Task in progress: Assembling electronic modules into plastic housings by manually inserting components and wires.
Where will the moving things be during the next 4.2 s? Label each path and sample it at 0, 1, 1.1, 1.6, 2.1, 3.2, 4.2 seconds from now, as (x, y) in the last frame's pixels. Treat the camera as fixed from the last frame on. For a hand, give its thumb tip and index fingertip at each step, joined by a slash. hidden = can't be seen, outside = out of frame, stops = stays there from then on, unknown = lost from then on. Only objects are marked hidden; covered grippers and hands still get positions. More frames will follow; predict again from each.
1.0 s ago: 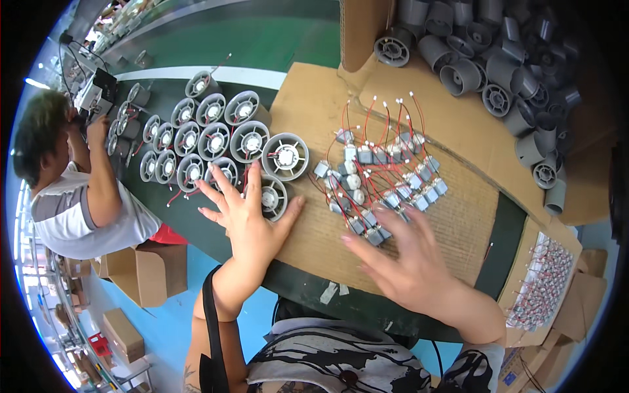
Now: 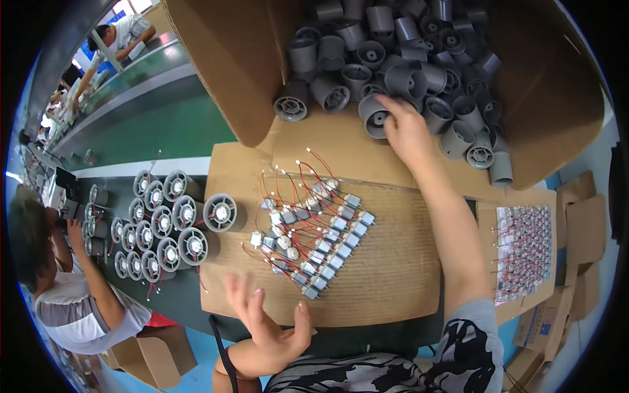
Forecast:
gray cylindrical plastic housing: (376, 115) (353, 303) (354, 302) (356, 300) (355, 299) (373, 289) (350, 306)
small motor with red and black wires: (366, 218) (418, 229) (417, 238) (412, 280) (405, 318) (370, 300) (331, 309)
left hand: (292, 309)/(256, 285) (359, 320)/(338, 281) (362, 320)/(339, 281) (361, 319)/(343, 281) (362, 319)/(336, 281) (339, 323)/(335, 320) (332, 325)/(328, 286)
right hand: (390, 119)/(377, 97) (406, 234)/(398, 222) (407, 267)/(403, 250) (389, 315)/(389, 306) (384, 331)/(383, 321) (378, 308)/(374, 286) (416, 277)/(423, 250)

